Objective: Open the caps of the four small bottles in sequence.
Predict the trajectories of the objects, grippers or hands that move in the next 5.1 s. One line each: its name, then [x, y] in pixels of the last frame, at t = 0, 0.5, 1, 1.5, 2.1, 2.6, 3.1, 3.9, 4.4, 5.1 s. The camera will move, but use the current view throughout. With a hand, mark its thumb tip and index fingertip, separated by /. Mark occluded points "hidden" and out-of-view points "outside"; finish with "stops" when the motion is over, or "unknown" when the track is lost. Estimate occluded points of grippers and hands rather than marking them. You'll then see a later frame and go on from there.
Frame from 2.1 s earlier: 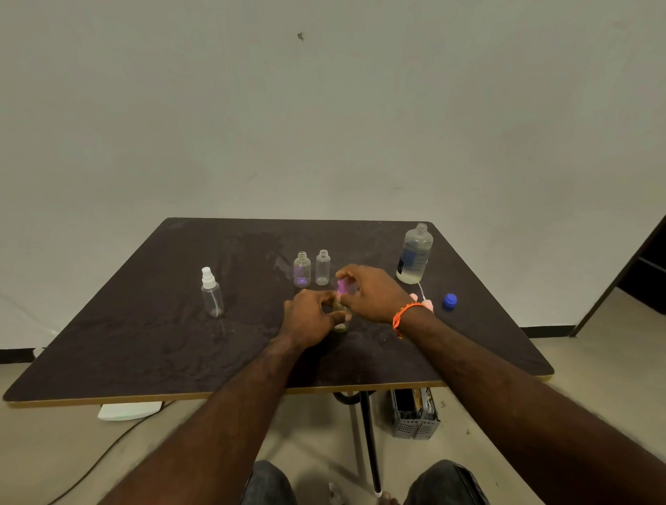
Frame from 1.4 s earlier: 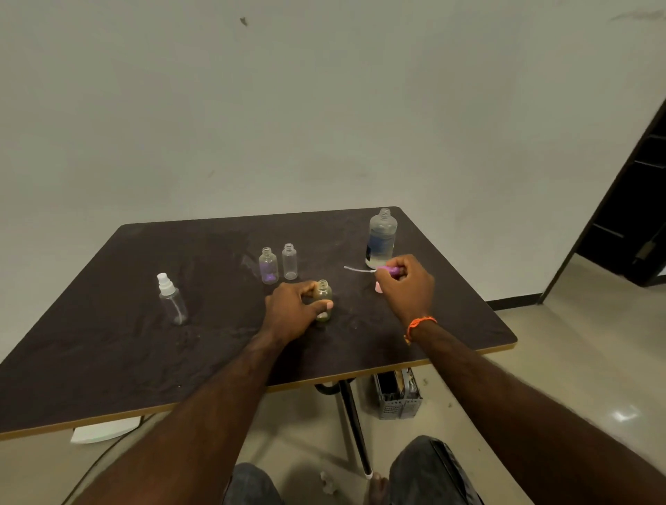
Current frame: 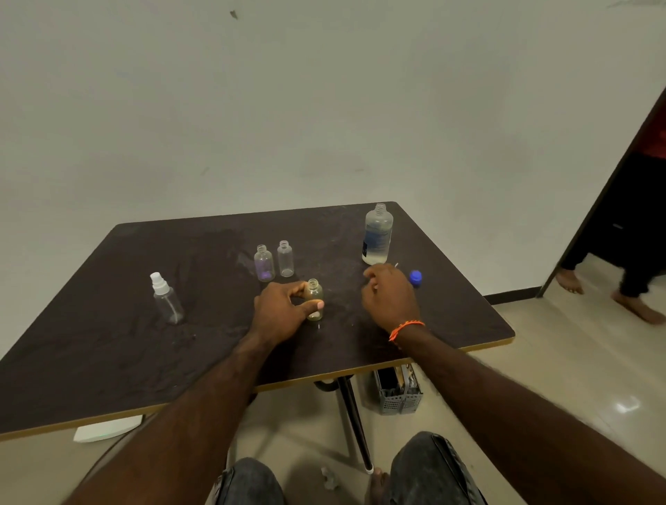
small yellow-tinted bottle: [313, 299] [250, 282] [240, 264] stops
small clear bottle: [169, 305] [169, 305] [169, 305] [169, 305] [200, 310] [293, 305] [301, 304] stops
white spray cap: [159, 282] [159, 282] [159, 282] [176, 284] [196, 286] [292, 280] [300, 278] stops
left hand: [322, 301]/[314, 289] [257, 283]/[248, 287] [248, 270]/[236, 261] [189, 257]/[161, 233] [208, 312]/[204, 303] [297, 307]/[295, 297] [309, 300]/[303, 301] [311, 303]/[300, 302] stops
right hand: [364, 284]/[361, 278] [267, 299]/[256, 280] [258, 284]/[251, 262] [237, 298]/[227, 281] [210, 308]/[201, 288] [301, 296]/[294, 290] [294, 285]/[307, 288] [296, 286]/[301, 272] [296, 280]/[299, 273] [296, 283]/[302, 278]

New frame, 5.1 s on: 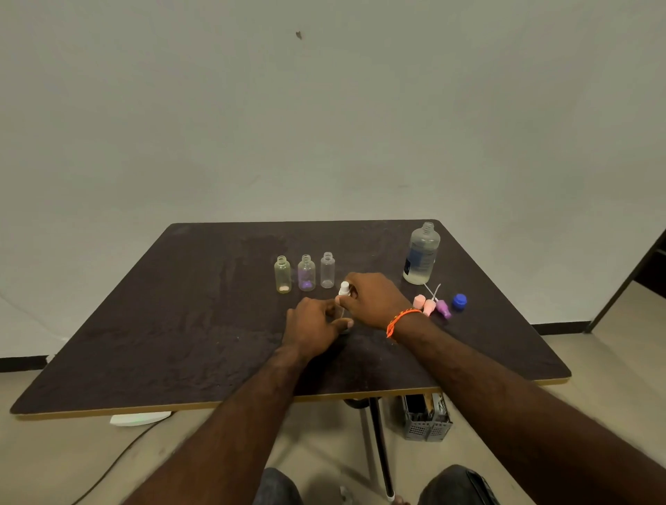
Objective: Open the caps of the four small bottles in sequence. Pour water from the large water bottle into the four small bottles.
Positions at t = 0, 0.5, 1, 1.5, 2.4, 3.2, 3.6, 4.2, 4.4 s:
small clear bottle: [342, 315] [342, 316] [343, 313] [341, 313] [295, 315] [289, 316] stops
white spray cap: [344, 289] [353, 277] [446, 299] [453, 305] [456, 313] stops
large water bottle: [421, 254] [421, 254] [421, 254] [421, 254] [421, 254] [421, 254] [421, 254] [418, 238] [403, 248]
left hand: [350, 319]/[339, 318] [351, 321]/[339, 324] [351, 321]/[336, 327] [349, 324]/[340, 329] [300, 328]/[297, 330] [379, 277]/[356, 238] [423, 253]/[398, 224] [421, 234]/[415, 222] [405, 243]/[394, 223]
right hand: [340, 296]/[345, 291] [351, 282]/[351, 276] [442, 296]/[447, 296] [451, 300]/[456, 310] [317, 331]/[311, 329] [420, 282]/[414, 266] [427, 259]/[441, 233] [418, 244]/[428, 220] [404, 253]/[415, 225]

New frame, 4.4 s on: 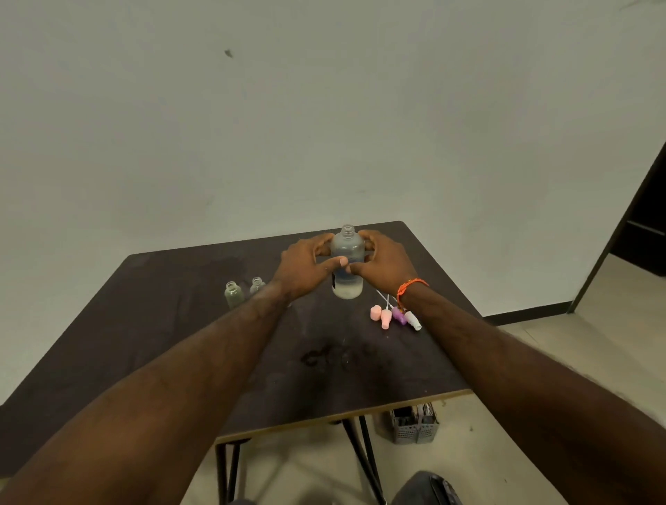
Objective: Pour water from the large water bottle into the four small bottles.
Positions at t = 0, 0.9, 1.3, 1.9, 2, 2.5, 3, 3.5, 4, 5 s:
small clear bottle: [237, 346] [237, 346] [240, 345] [244, 343] [245, 340] [249, 340] stops
large water bottle: [348, 262] [311, 324] [310, 325] [297, 323] [291, 322] [279, 328] [280, 328] [283, 327] [285, 324] [286, 322]
left hand: [347, 259]/[338, 237] [288, 313]/[278, 289] [235, 348]/[221, 318] [249, 349]/[238, 326] [249, 346]/[240, 324] [253, 354]/[243, 337] [253, 355]/[244, 333] stops
right hand: [347, 269]/[358, 238] [309, 334]/[321, 295] [302, 336]/[317, 297] [275, 332]/[303, 285] [271, 335]/[293, 284] [275, 351]/[271, 304] [278, 346]/[267, 298] [282, 345]/[268, 298] [282, 341]/[268, 294] [285, 340]/[270, 292]

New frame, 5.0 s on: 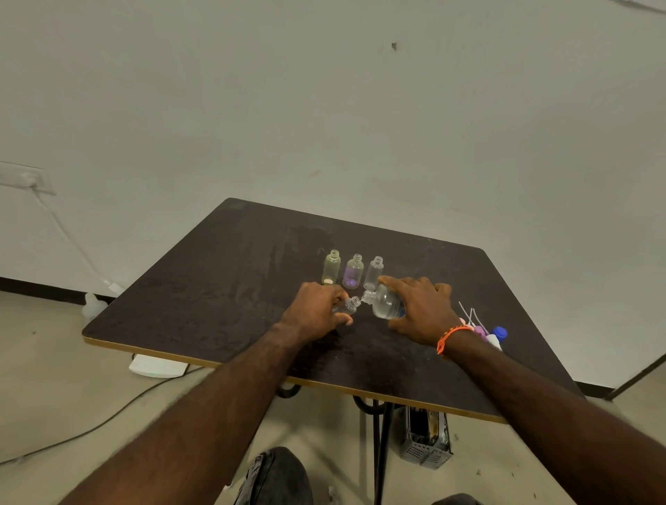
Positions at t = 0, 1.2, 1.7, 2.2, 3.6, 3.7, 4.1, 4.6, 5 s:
small yellow-tinted bottle: [331, 268] [331, 268] [331, 268] [331, 268] [331, 268] [331, 268] [335, 274] [342, 308] [353, 312]
small clear bottle: [347, 307] [345, 306] [340, 305] [331, 305] [302, 260] stops
left hand: [352, 320]/[345, 297] [351, 319]/[344, 297] [347, 316]/[338, 301] [345, 311]/[331, 295] [331, 262]/[314, 240] [336, 263]/[320, 245] [348, 276]/[329, 270] [352, 315]/[341, 295] [359, 320]/[355, 295]
right hand: [386, 317]/[383, 271] [382, 317]/[381, 271] [375, 315]/[382, 275] [375, 308]/[400, 276] [380, 312]/[406, 277] [380, 311]/[407, 278] [382, 313]/[405, 280] [379, 310]/[404, 278] [390, 325]/[396, 280]

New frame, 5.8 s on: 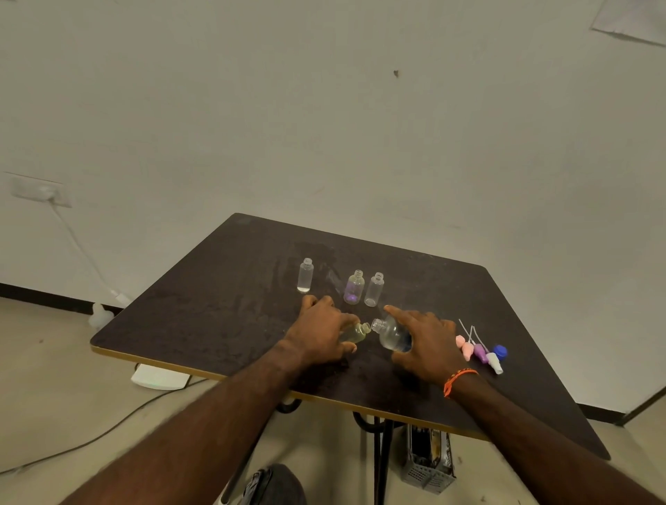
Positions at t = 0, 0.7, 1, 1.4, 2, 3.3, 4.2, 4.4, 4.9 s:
small yellow-tinted bottle: [354, 334] [355, 335] [355, 335] [355, 334] [354, 334] [353, 333] [336, 322] [336, 322] [299, 300]
large water bottle: [398, 335] [400, 334] [403, 333] [402, 335] [400, 333] [399, 330] [387, 329] [380, 328] [380, 327]
left hand: [356, 342]/[355, 317] [357, 343]/[357, 315] [358, 343]/[358, 315] [358, 344]/[359, 315] [357, 344]/[359, 315] [356, 342]/[357, 313] [342, 327]/[336, 307] [343, 327]/[336, 307] [306, 302]/[296, 294]
right hand: [390, 351]/[390, 301] [394, 351]/[392, 299] [396, 348]/[394, 297] [396, 351]/[393, 299] [393, 347]/[390, 297] [391, 345]/[388, 295] [374, 335]/[393, 298] [366, 329]/[388, 296] [365, 332]/[389, 294]

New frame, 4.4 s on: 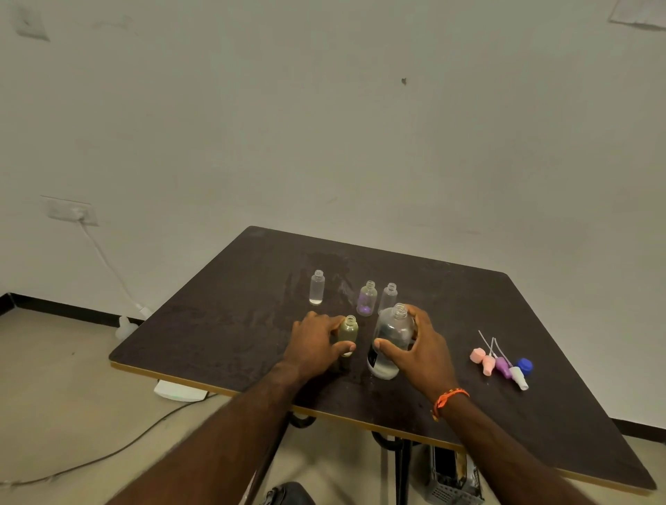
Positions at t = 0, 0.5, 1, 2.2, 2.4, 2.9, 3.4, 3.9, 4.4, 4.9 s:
small yellow-tinted bottle: [348, 335] [310, 312] [297, 283] stops
large water bottle: [391, 342] [392, 340] [392, 338] [430, 341] [430, 342] [420, 344] [414, 337] [419, 339] [421, 341] [424, 342]
small purple-tinted bottle: [366, 299] [366, 299] [366, 299] [369, 299] [365, 313] [364, 343] [371, 340] [377, 341] stops
left hand: [354, 341]/[348, 319] [317, 315]/[307, 307] [301, 292]/[297, 275] [374, 299]/[366, 290] [373, 315]/[364, 303] [372, 354]/[362, 329] [377, 351]/[371, 319] [380, 349]/[379, 317] [383, 350]/[382, 318] [384, 350]/[385, 319]
right hand: [377, 343]/[400, 308] [376, 346]/[400, 306] [377, 350]/[399, 307] [415, 347]/[439, 307] [415, 347]/[439, 309] [403, 352]/[422, 311] [408, 351]/[409, 304] [412, 353]/[410, 303] [414, 355]/[413, 304] [416, 356]/[413, 307]

